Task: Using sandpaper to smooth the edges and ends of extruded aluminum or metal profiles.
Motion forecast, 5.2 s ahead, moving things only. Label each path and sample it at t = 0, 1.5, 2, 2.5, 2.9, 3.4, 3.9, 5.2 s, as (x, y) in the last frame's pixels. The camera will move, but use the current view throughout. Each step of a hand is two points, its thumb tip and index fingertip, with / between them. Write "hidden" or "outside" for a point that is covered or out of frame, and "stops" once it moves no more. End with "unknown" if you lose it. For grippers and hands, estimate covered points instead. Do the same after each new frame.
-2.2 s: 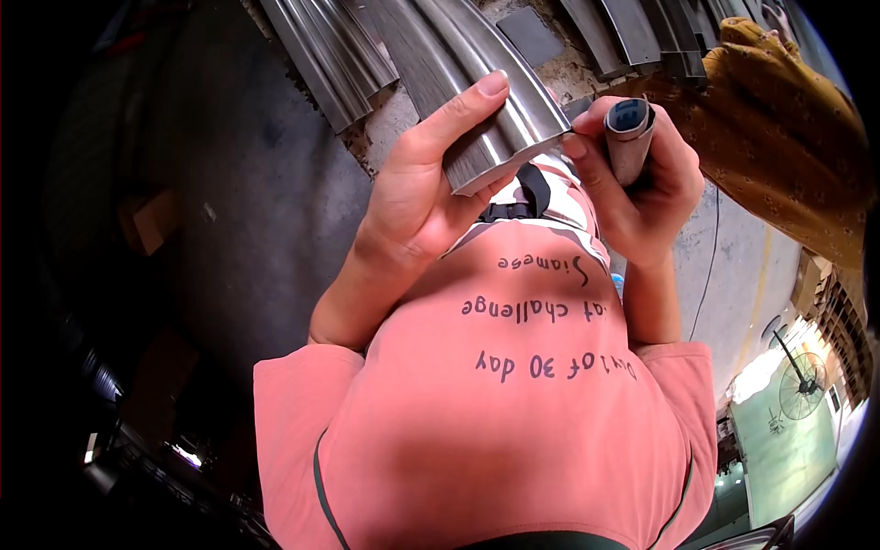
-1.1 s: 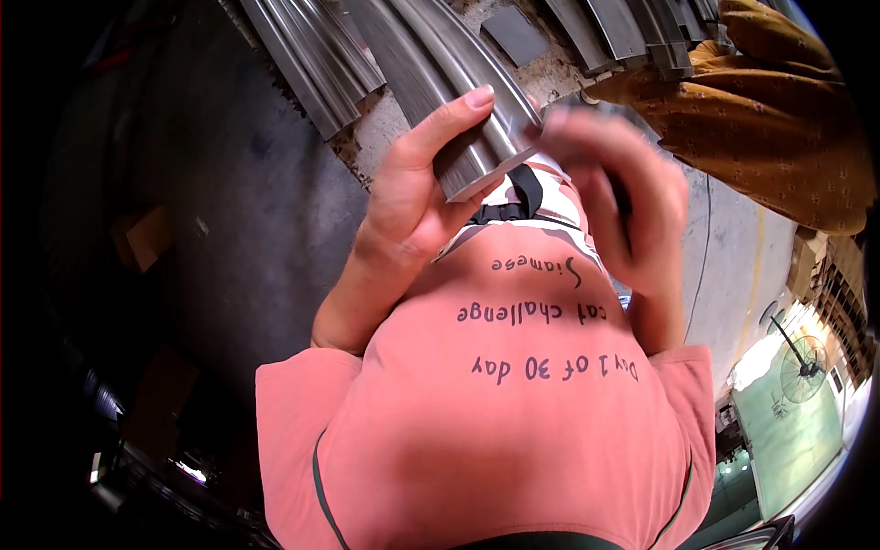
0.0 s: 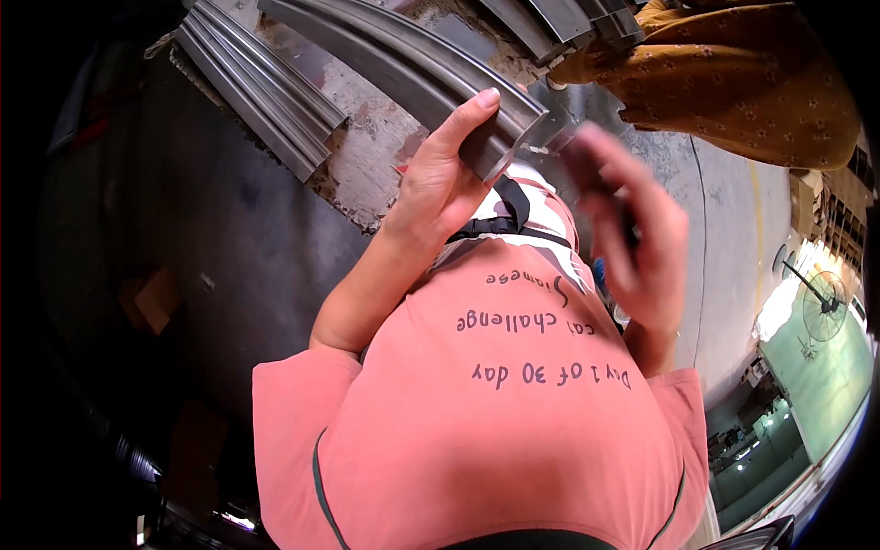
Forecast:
ridged aluminum profile: (419, 66) (433, 69) (404, 63) (404, 58) (399, 51) (406, 40) (405, 43) (394, 44)
rolled brown sandpaper: (594, 179) (564, 88) (516, 111) (567, 88) (509, 84) (570, 67) (564, 41) (509, 70)
left hand: (486, 93)/(510, 89) (484, 91)/(504, 84) (458, 84)/(475, 70) (447, 73)/(471, 59) (445, 59)/(464, 46) (437, 52)/(464, 37) (435, 50)/(462, 38) (440, 63)/(457, 51)
right hand: (598, 198)/(587, 140) (581, 118)/(553, 60) (546, 142)/(513, 92) (562, 91)/(567, 58) (525, 106)/(515, 72) (552, 79)/(569, 59) (563, 56)/(563, 18) (536, 89)/(529, 61)

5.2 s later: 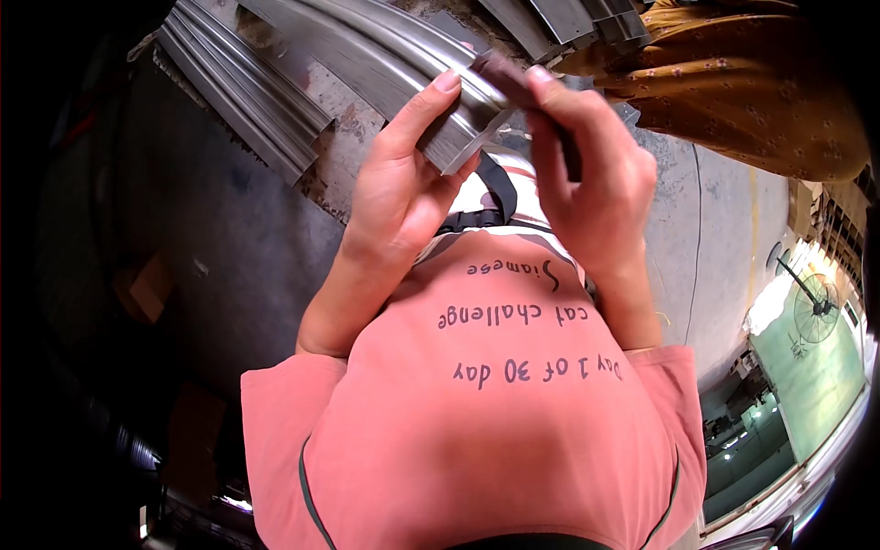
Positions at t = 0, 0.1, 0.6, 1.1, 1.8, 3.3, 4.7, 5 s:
rolled brown sandpaper: (523, 96) (596, 86) (568, 97) (510, 101) (559, 76) (508, 99) (492, 91) (531, 80)
left hand: (445, 81)/(463, 62) (450, 83)/(468, 61) (445, 81)/(465, 62) (436, 80)/(464, 61) (431, 82)/(466, 62) (429, 67)/(462, 58) (430, 57)/(463, 49) (437, 64)/(457, 59)
right hand: (550, 117)/(547, 90) (594, 94)/(598, 67) (573, 109)/(576, 78) (541, 138)/(532, 112) (564, 82)/(571, 56) (544, 129)/(516, 85) (525, 117)/(513, 94) (533, 99)/(531, 73)

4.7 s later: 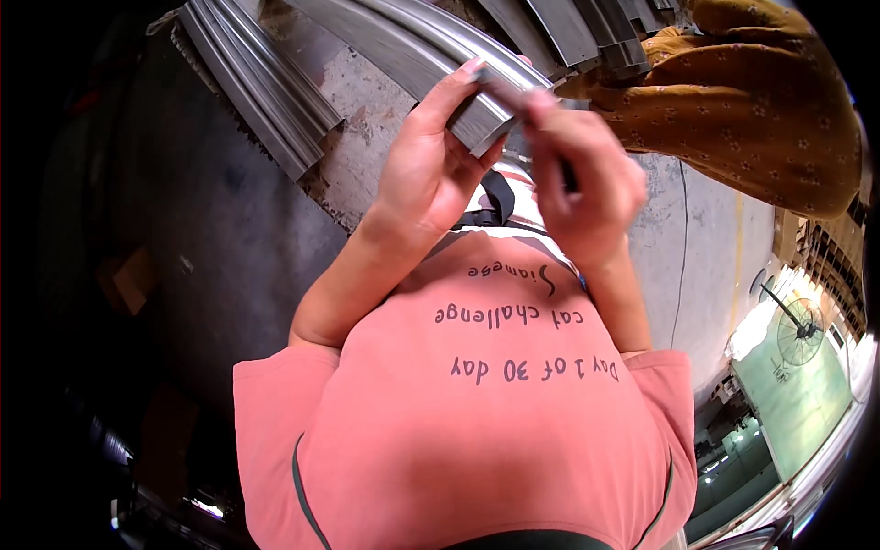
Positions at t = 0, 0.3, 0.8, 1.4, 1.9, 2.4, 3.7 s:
rolled brown sandpaper: (514, 99) (550, 93) (510, 105) (496, 107) (538, 99) (534, 90) (492, 126)
left hand: (459, 64)/(486, 61) (465, 71)/(481, 69) (461, 77)/(481, 73) (446, 74)/(476, 72) (444, 72)/(476, 68) (435, 78)/(472, 73) (453, 83)/(471, 88)
right hand: (539, 126)/(535, 102) (548, 110)/(553, 85) (519, 120)/(522, 97) (510, 127)/(513, 106) (535, 116)/(553, 89) (521, 100)/(542, 73) (476, 141)/(494, 97)

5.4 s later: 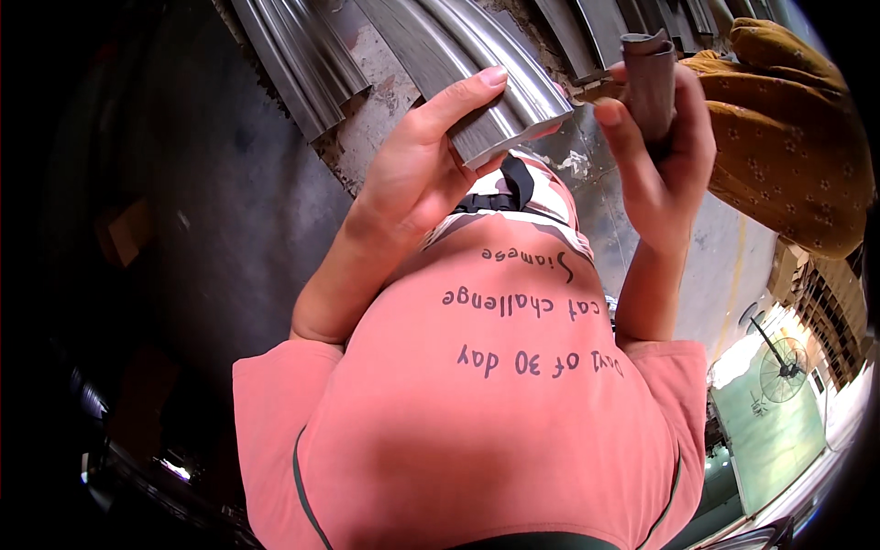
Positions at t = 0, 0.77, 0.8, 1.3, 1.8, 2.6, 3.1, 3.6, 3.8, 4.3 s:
ridged aluminum profile: (457, 52) (476, 62) (478, 61) (465, 49) (475, 49) (464, 38) (464, 49) (469, 56) (471, 54) (494, 66)
rolled brown sandpaper: (650, 91) (601, 109) (602, 108) (545, 96) (603, 108) (550, 95) (631, 108) (550, 129) (501, 136) (607, 131)
left hand: (485, 67)/(524, 70) (506, 82)/(525, 87) (508, 83)/(524, 87) (512, 84)/(528, 86) (516, 73)/(533, 81) (510, 79)/(530, 86) (503, 81)/(521, 86) (490, 80)/(511, 78) (481, 76)/(514, 82) (480, 68)/(513, 69)
right hand: (594, 101)/(622, 64) (613, 145)/(597, 100) (622, 141)/(607, 98) (565, 132)/(552, 78) (610, 129)/(606, 86) (579, 128)/(561, 84) (622, 126)/(641, 90) (550, 146)/(565, 105) (513, 156)/(508, 122) (601, 141)/(617, 115)

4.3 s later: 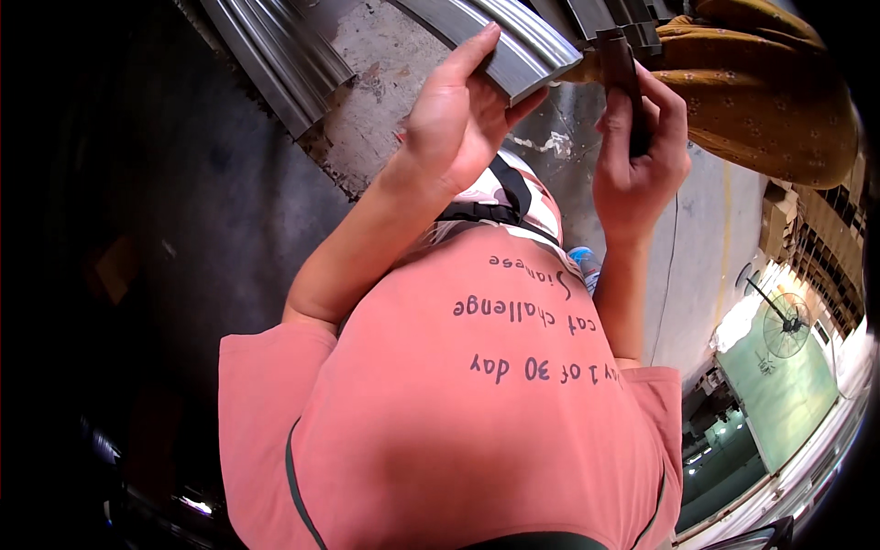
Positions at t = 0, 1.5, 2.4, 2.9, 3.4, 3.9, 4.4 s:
ridged aluminum profile: (498, 27) (493, 51) (486, 53) (492, 59) (477, 55) (481, 56) (488, 62)
rolled brown sandpaper: (622, 82) (602, 62) (581, 82) (617, 84) (614, 146) (573, 92) (538, 74)
left hand: (485, 29)/(515, 31) (469, 20)/(501, 31) (470, 28)/(505, 38) (466, 29)/(498, 36) (452, 38)/(496, 30) (440, 21)/(501, 21) (438, 19)/(499, 15)
right hand: (616, 94)/(629, 66) (600, 68)/(602, 41) (517, 81)/(527, 77) (567, 67)/(560, 69) (568, 148)/(579, 150) (565, 116)/(595, 46) (531, 82)/(527, 37)

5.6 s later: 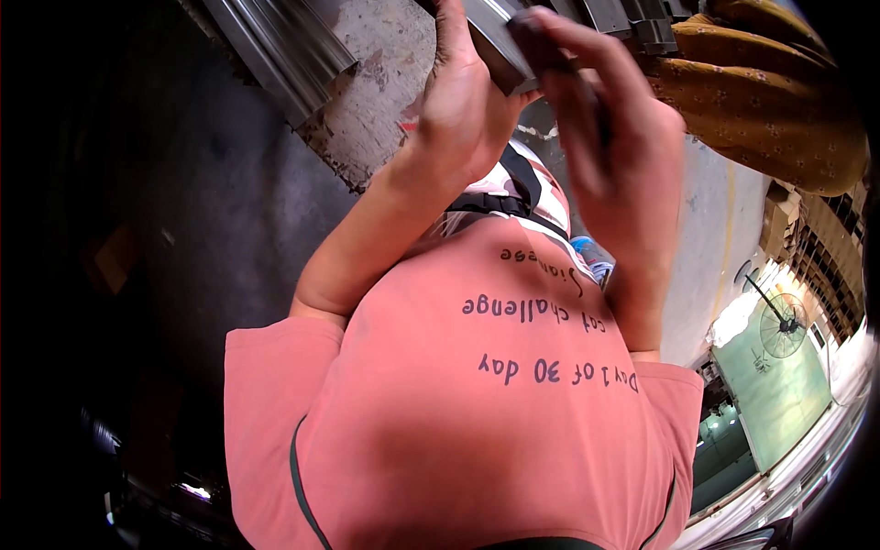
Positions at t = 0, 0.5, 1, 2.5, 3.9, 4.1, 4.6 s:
ridged aluminum profile: (492, 33) (493, 31) (480, 25) (476, 16) (464, 1) (478, 6) outside
rolled brown sandpaper: (553, 63) (546, 61) (534, 60) (555, 79) (531, 71) (578, 60) (505, 66)
left hand: outside/(555, 0) (444, 3)/(541, 12) (415, 24)/(517, 2) (420, 3)/(535, 28) outside/(521, 5) outside outside/(554, 6)
right hand: (564, 74)/(549, 19) (546, 79)/(542, 26) (535, 77)/(518, 21) (558, 99)/(544, 35) (539, 87)/(541, 30) (577, 78)/(580, 28) (532, 89)/(519, 23)

